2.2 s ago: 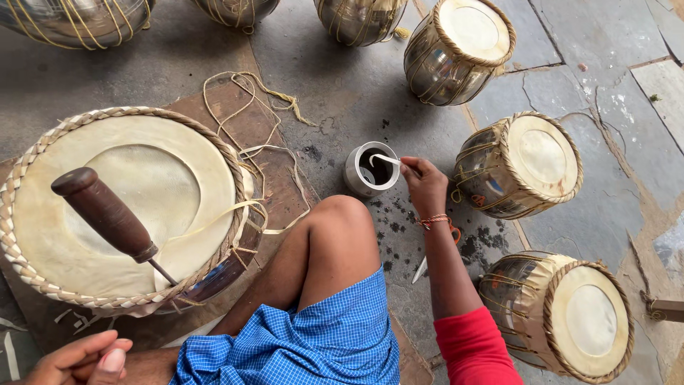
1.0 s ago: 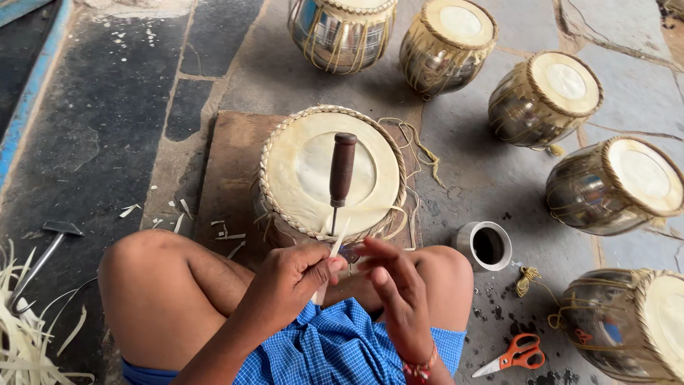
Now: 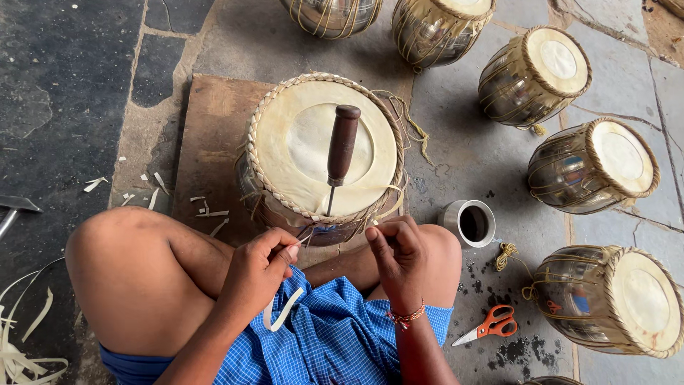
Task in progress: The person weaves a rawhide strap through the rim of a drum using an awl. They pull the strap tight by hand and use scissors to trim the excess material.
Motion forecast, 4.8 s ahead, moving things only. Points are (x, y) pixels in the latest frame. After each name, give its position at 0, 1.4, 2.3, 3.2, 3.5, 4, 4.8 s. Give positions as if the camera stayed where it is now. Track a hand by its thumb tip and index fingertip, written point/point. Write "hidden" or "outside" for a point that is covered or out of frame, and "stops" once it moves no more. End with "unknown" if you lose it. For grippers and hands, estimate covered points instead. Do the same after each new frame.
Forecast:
awl with dark wooden handle: (341, 151) (329, 158) (454, 113) outside stops
short rawhide strap: (293, 280) (278, 302) (311, 232) (307, 251) (316, 234) (334, 212) (326, 206)
left hand: (298, 247)/(299, 245) (310, 234)/(306, 233) (307, 227)/(329, 219) (304, 270)/(297, 258) (307, 269)/(308, 268) (306, 259)/(309, 261) (317, 237)/(319, 246)
right hand: (366, 231)/(370, 235) (328, 110)/(329, 107) (434, 167)/(431, 111) (323, 257)/(331, 239) (325, 215)/(335, 214) (341, 211)/(342, 207) (347, 204)/(343, 205)

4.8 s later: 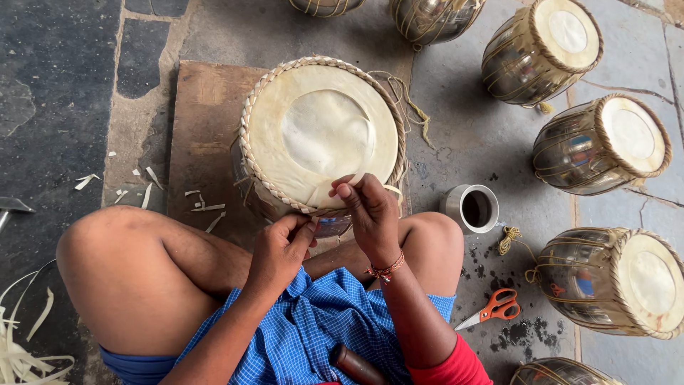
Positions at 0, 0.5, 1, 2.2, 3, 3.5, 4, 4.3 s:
awl with dark wooden handle: (360, 368) (360, 368) (353, 347) (400, 179) (400, 288) (357, 289) (350, 289) (349, 292)
short rawhide strap: (324, 190) (389, 136) (341, 135) stops
long rawhide strap: (398, 194) (398, 194) (398, 194) (398, 194) (398, 194) (398, 194) (400, 178) (398, 140)
left hand: (316, 223)/(318, 231) (312, 226)/(308, 225) (326, 234)/(336, 215) (345, 224)/(345, 200) (345, 227)/(335, 215) (338, 220)/(335, 204) (345, 170)/(349, 165) (361, 138)/(365, 122)
right hand: (345, 189)/(342, 190) (403, 179)/(411, 166) (356, 368)/(340, 332) (427, 181)/(459, 163) (400, 301)/(397, 267) (370, 290)/(360, 262) (353, 290)/(347, 257) (351, 293)/(346, 259)

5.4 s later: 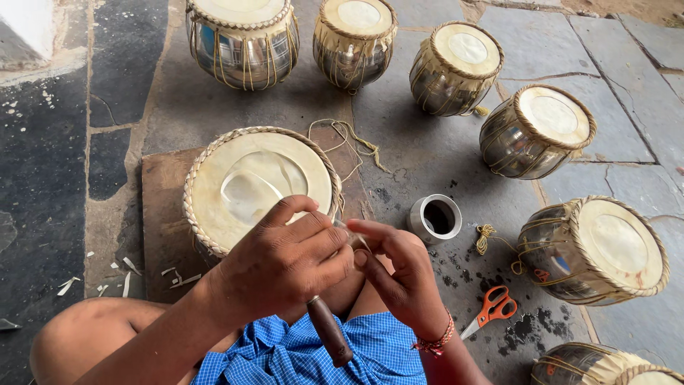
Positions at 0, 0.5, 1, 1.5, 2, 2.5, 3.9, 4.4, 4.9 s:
long rawhide strap: (353, 235) (386, 259) (365, 256) (366, 241) (206, 161) (189, 187) (141, 243) (139, 239) (118, 229)
left hand: (334, 263)/(341, 251) (295, 227)/(305, 217) (309, 242)/(315, 231) (241, 177)/(234, 151) (215, 173)/(211, 186) (179, 179)/(175, 205) (303, 275)/(304, 266) (315, 284)/(310, 277) (275, 256)/(270, 256)
right hand: (362, 251)/(362, 220) (386, 297)/(383, 282) (366, 293)/(350, 268) (379, 300)/(362, 302) (326, 280)/(314, 287) (333, 278)/(325, 275) (316, 281)/(322, 235) (318, 286)/(326, 236) (314, 303)/(330, 246)

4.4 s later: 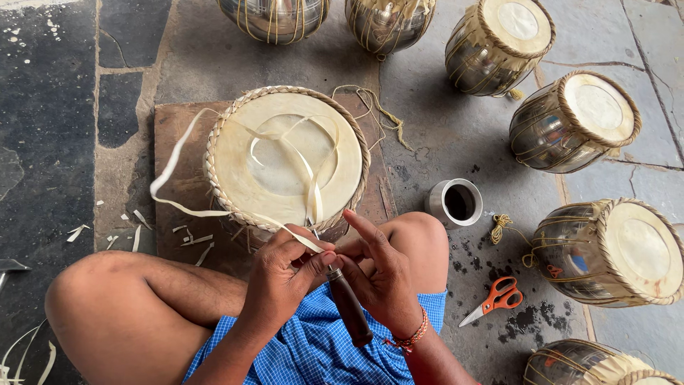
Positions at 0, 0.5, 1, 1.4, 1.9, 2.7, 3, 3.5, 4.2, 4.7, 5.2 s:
awl with dark wooden handle: (347, 303) (344, 306) (338, 298) (336, 299) (335, 308) (365, 342) stops
long rawhide strap: (156, 195) (134, 182) (119, 182) (121, 174) (121, 163) (166, 168) (172, 154) (185, 139) (187, 132) (185, 130) (171, 135)
large drum with braided rim: (287, 163) (287, 163) (287, 163) (287, 163) (287, 163) (287, 163) (282, 147) (291, 143) (291, 142) (286, 132) (271, 142)
left hand: (335, 259)/(329, 251) (294, 225)/(289, 225) (289, 228)/(281, 230) (292, 226)/(284, 230) (307, 232)/(295, 231) (316, 226)/(312, 215) (323, 202)/(322, 193) (327, 197)/(325, 188) (332, 198)/(330, 184) (333, 200)/(329, 184) (306, 227)/(306, 211)
right hand: (337, 261)/(351, 210) (332, 278)/(352, 221) (325, 298)/(320, 262) (325, 300)/(319, 264) (319, 299)/(308, 268) (332, 246)/(333, 223) (333, 224)/(337, 207) (337, 220)/(346, 199) (337, 198)/(339, 203) (334, 200)/(340, 204) (314, 237)/(328, 236)

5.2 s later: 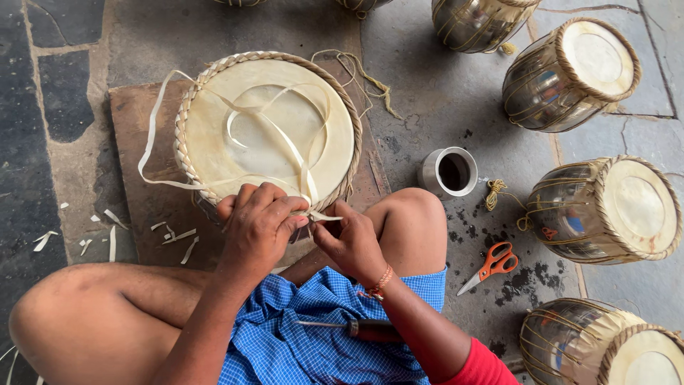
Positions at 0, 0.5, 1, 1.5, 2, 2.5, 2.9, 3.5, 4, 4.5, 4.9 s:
awl with dark wooden handle: (372, 330) (372, 330) (372, 330) (372, 330) (343, 228) (471, 351) (394, 381) (389, 374) stops
long rawhide strap: (151, 134) (321, 257) (341, 283) (371, 291) (369, 315) (369, 315) (369, 315) (369, 315) (369, 315) (360, 286) (369, 287)
left hand: (307, 220)/(306, 204) (298, 230)/(293, 215) (289, 219)/(283, 194) (285, 218)/(280, 195) (281, 219)/(277, 204) (283, 224)/(278, 208) (285, 222)/(281, 205) (285, 224)/(281, 210) (286, 224)/(282, 208) (290, 236)/(284, 219) (293, 242)/(287, 225)
right hand: (315, 227)/(329, 225) (365, 293)/(374, 300) (349, 267)/(355, 246) (438, 351)/(432, 345) (350, 233)/(354, 209) (488, 346)/(471, 329) outside/(413, 366) (505, 202)/(513, 207) (443, 190)/(445, 172) (396, 297)/(395, 309) (346, 246)/(332, 250)

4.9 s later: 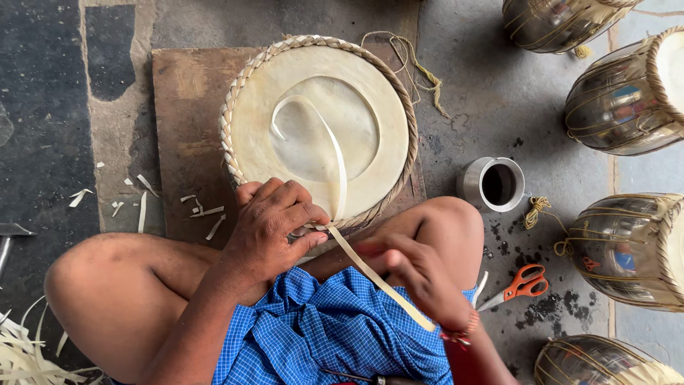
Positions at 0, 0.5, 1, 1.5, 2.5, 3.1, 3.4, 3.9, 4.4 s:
awl with dark wooden handle: (395, 381) (395, 381) outside (424, 174) (431, 274) (394, 280) (365, 291) (355, 313) (355, 313)
short rawhide strap: (325, 126) (325, 126) (325, 126) (325, 126) (325, 126) (325, 126) (325, 126) (384, 279) (380, 245)
long rawhide strap: (401, 302) (399, 311) (397, 284) stops
left hand: (326, 241)/(323, 224) (324, 243)/(321, 223) (327, 241)/(326, 215) (334, 229)/(325, 220) (338, 229)/(327, 215) (337, 224)/(325, 215) (340, 227)/(330, 216) (370, 244)/(378, 240) (363, 230)/(355, 216)
right hand: (383, 256)/(362, 254) (405, 291)/(408, 280) outside/(475, 371) (512, 163)/(488, 135) (435, 296)/(417, 248) (384, 296)/(383, 246) (368, 292)/(361, 252) (398, 264)/(370, 265) (408, 309)/(395, 300)

